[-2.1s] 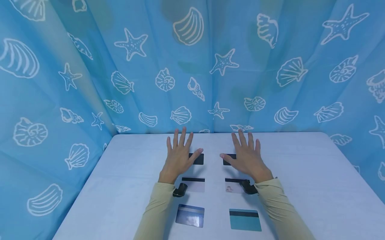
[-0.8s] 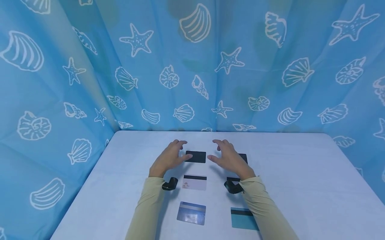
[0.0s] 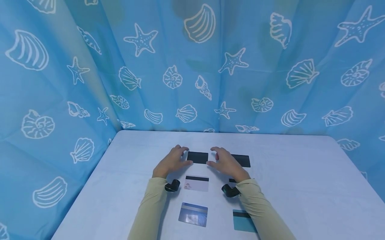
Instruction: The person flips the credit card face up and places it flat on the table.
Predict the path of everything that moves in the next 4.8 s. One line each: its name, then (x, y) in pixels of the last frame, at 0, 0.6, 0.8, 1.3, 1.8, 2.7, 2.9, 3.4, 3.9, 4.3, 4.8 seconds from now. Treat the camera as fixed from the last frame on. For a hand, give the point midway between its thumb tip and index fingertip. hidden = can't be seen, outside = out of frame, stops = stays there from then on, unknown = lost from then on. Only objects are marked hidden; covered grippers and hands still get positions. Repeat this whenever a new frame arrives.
left hand: (194, 154) (193, 156) (194, 156) (194, 158) (194, 158) (194, 158) (195, 158) (197, 156) (201, 157) (204, 157) (206, 157)

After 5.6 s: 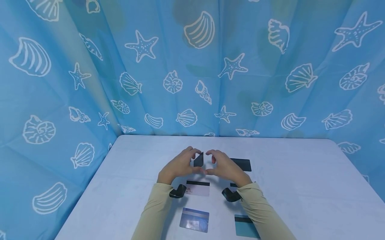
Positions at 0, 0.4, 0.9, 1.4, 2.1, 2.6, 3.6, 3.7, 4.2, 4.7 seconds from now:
left hand: (205, 160) (204, 159) (206, 159) (207, 158) (207, 157) (204, 153) (198, 152) (198, 152) (196, 154) (195, 157)

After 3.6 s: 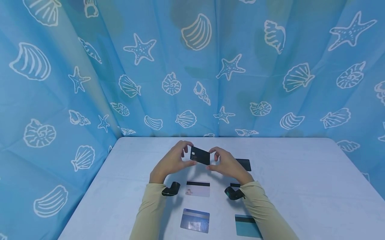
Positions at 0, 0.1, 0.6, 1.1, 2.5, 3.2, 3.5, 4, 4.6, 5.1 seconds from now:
black credit card: (200, 156) (200, 156) (200, 157) (199, 159) (199, 165) (200, 166) stops
left hand: (198, 153) (197, 153) (196, 155) (195, 157) (195, 164) (195, 165) (195, 165) (195, 166) (195, 165) (195, 161)
right hand: (210, 158) (210, 158) (211, 158) (210, 160) (210, 165) (210, 166) (210, 166) (210, 166) (210, 166) (213, 157)

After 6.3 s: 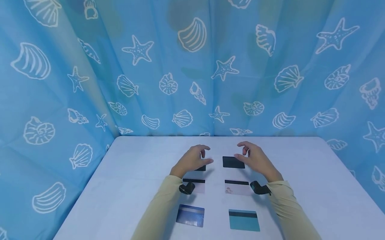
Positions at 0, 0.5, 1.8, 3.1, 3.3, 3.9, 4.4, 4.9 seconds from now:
left hand: (214, 154) (223, 157) (227, 161) (227, 163) (227, 162) (228, 163) (231, 162) (236, 160)
right hand: (237, 149) (242, 156) (243, 163) (243, 165) (243, 165) (244, 164) (244, 162) (243, 161)

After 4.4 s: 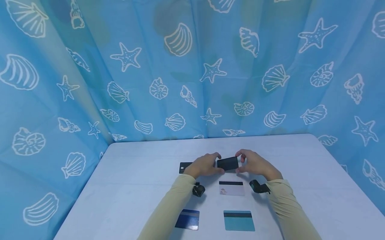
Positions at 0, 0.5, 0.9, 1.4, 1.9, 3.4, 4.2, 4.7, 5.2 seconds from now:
left hand: (225, 162) (229, 161) (232, 161) (233, 160) (232, 159) (232, 155) (227, 153) (224, 154) (223, 155)

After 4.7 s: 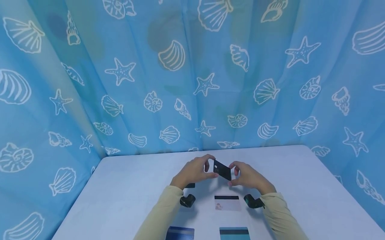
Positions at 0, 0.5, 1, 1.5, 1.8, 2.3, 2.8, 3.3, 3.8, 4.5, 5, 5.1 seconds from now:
black credit card: (222, 170) (222, 171) (222, 172) (222, 173) (222, 173) (221, 175) (221, 176) stops
left hand: (219, 166) (218, 167) (217, 168) (216, 169) (216, 170) (216, 172) (215, 173) (215, 174) stops

